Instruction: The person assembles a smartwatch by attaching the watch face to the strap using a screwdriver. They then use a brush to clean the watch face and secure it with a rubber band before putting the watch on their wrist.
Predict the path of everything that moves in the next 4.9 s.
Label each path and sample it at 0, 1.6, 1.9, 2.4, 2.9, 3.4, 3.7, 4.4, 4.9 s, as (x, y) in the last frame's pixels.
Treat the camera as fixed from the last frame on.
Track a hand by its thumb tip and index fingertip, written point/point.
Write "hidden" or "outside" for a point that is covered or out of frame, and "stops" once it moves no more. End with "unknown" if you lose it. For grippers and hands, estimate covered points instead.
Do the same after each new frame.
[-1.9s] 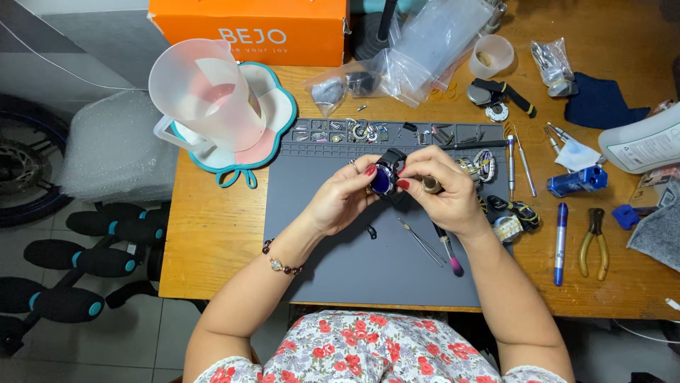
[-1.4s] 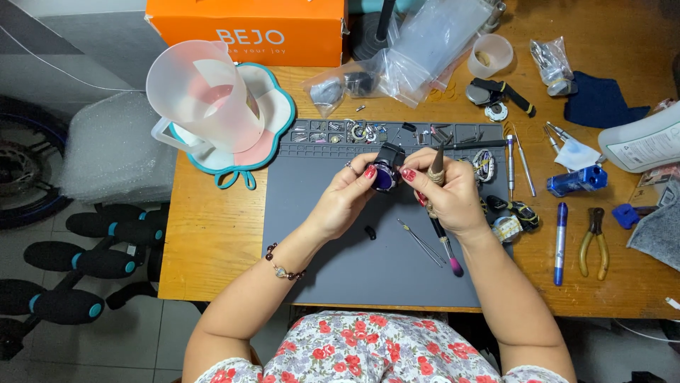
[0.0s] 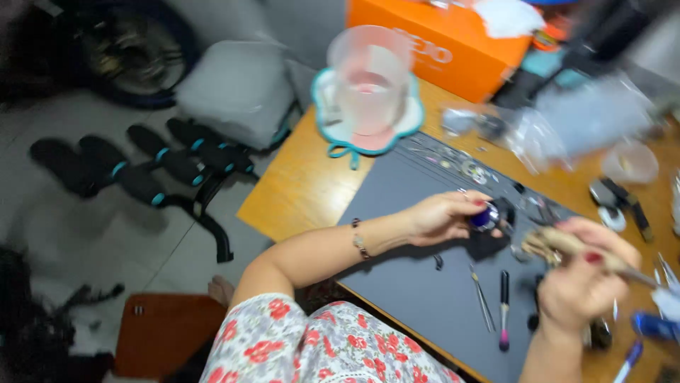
black smartwatch with blue face: (487, 217) (521, 279) (528, 275) (554, 276) (552, 275) (542, 279) (581, 276) (543, 249) (535, 251)
pointed tool with twine-wrapped handle: (579, 251) (552, 313) (547, 301) (579, 307) (568, 311) (551, 318) (581, 317) (626, 317) (601, 301)
left hand: (484, 208)/(495, 206) (338, 205)/(353, 204) (485, 241)/(503, 235) (529, 271)/(546, 267) (527, 263)/(545, 258) (524, 264)/(544, 259) (541, 253)/(545, 259) (541, 228)/(555, 237) (535, 229)/(548, 239)
right hand: (599, 255)/(590, 236) (518, 290)/(539, 263) (507, 284)/(541, 260) (529, 284)/(571, 262) (527, 282)/(576, 268) (522, 285)/(572, 278) (554, 278)/(614, 286) (654, 311)/(609, 287) (603, 283)/(588, 284)

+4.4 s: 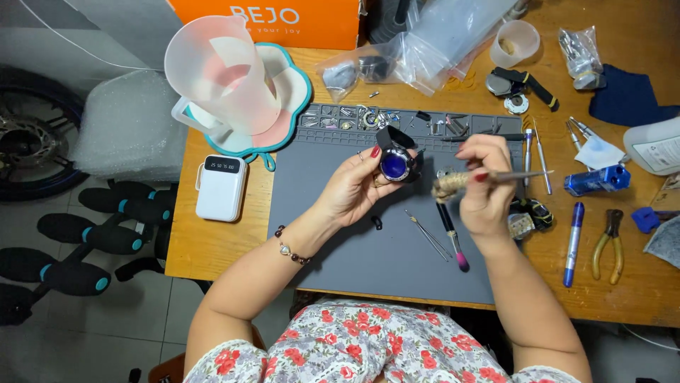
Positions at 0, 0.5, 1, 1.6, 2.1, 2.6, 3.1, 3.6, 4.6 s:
black smartwatch with blue face: (395, 165) (397, 168) (397, 175) (403, 186) (379, 154) (392, 166) (398, 164) (410, 174) (426, 179)
pointed tool with twine-wrapped handle: (476, 180) (461, 176) (459, 182) (481, 168) (429, 185) hidden hidden hidden (429, 197)
left hand: (381, 149)/(397, 149) (384, 151)/(401, 151) (387, 155)/(407, 155) (400, 167)/(417, 168) (366, 139)/(381, 142) (383, 148)/(394, 151) (387, 151)/(398, 151) (395, 165)/(380, 147) (408, 180)/(423, 165)
right hand: (483, 165)/(458, 161) (452, 161)/(447, 168) (448, 164)/(445, 169) (467, 150)/(458, 168) (421, 179)/(433, 173) (398, 185)/(409, 153) (410, 182)/(415, 145) (405, 181)/(417, 150) (441, 186)/(435, 171)

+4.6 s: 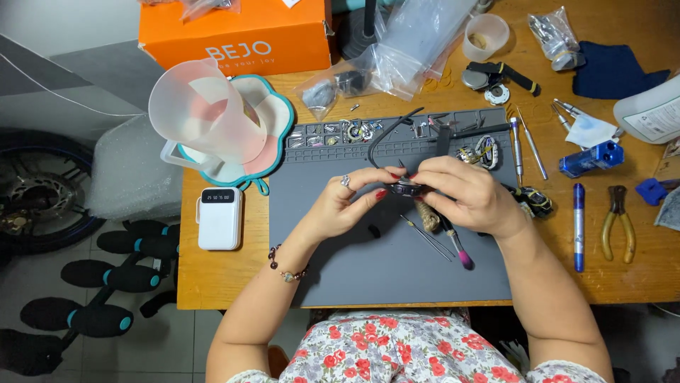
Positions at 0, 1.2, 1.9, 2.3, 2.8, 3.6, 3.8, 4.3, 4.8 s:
black smartwatch with blue face: (405, 187) (385, 168) (363, 157) (353, 151) (351, 149) (359, 153) stops
left hand: (388, 191)/(399, 175) (379, 186)/(386, 160) (355, 170)/(361, 148) (341, 165)/(359, 151) (338, 163)/(354, 150) (347, 165)/(362, 147) (345, 164)/(359, 147) (346, 161)/(359, 146) (348, 166)/(364, 152)
right hand: (422, 191)/(412, 178) (488, 120)/(484, 108) (442, 86)/(446, 86) (458, 73)/(458, 75) (441, 142)/(437, 130) (477, 220)/(487, 222) (481, 221)/(489, 222) (461, 126)/(463, 130) (557, 100)/(546, 104)

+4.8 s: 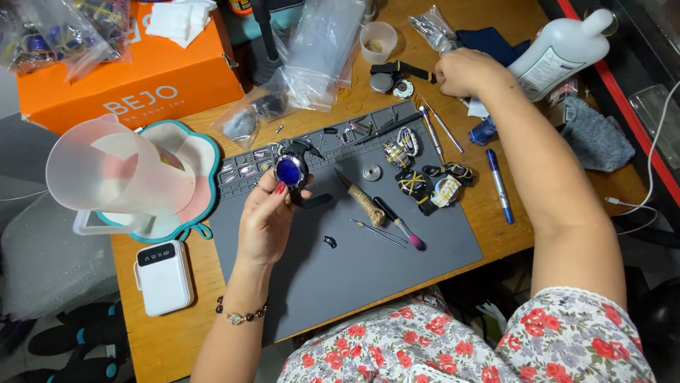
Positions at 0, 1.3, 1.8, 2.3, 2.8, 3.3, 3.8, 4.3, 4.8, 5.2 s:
black smartwatch with blue face: (290, 170) (292, 181) (334, 195) (345, 201) (345, 200) (279, 164) (229, 157) (280, 176) (315, 198) (325, 197)
yellow rubber band: hidden (366, 160) (353, 177) (340, 203) (341, 204) (310, 183) (295, 158) (313, 180) (332, 205) (330, 202)
left hand: (284, 187)/(297, 170) (283, 192)/(298, 174) (325, 208)/(336, 190) (335, 211)/(338, 208) (338, 209)/(346, 192) (272, 181)/(266, 157) (233, 173)/(233, 151) (275, 189)/(277, 162) (303, 211)/(316, 186) (314, 207)/(329, 189)
right hand: (452, 83)/(444, 88) (373, 137)/(369, 131) (370, 177)/(337, 154) (352, 222)/(335, 194) (350, 225)/(332, 189) (338, 215)/(344, 207) (420, 129)/(405, 148) (402, 116)/(339, 136) (403, 122)/(322, 160) (381, 160)/(320, 177)

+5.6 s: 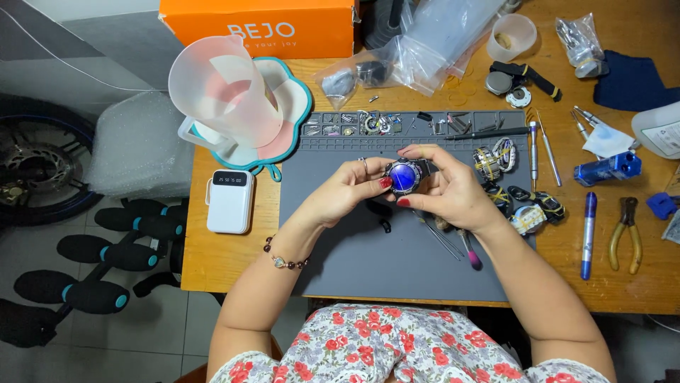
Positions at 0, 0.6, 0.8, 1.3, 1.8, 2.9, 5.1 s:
black smartwatch with blue face: (403, 177) (410, 201) (409, 196) (413, 171) (356, 127) (353, 125) hidden
yellow rubber band: (404, 180) (413, 203) (411, 201) (410, 180) (383, 158) (403, 149) hidden
left hand: (391, 182)/(406, 168) (397, 208)/(414, 194) (397, 200)/(411, 187) (399, 185)/(402, 164) (346, 146)/(348, 119) (345, 140)/(351, 118) unknown
right hand: (400, 204)/(405, 154) (476, 182)/(409, 170) (492, 190)/(412, 164) (426, 252)/(416, 225) (425, 214)/(427, 211) (495, 151)/(480, 181) outside

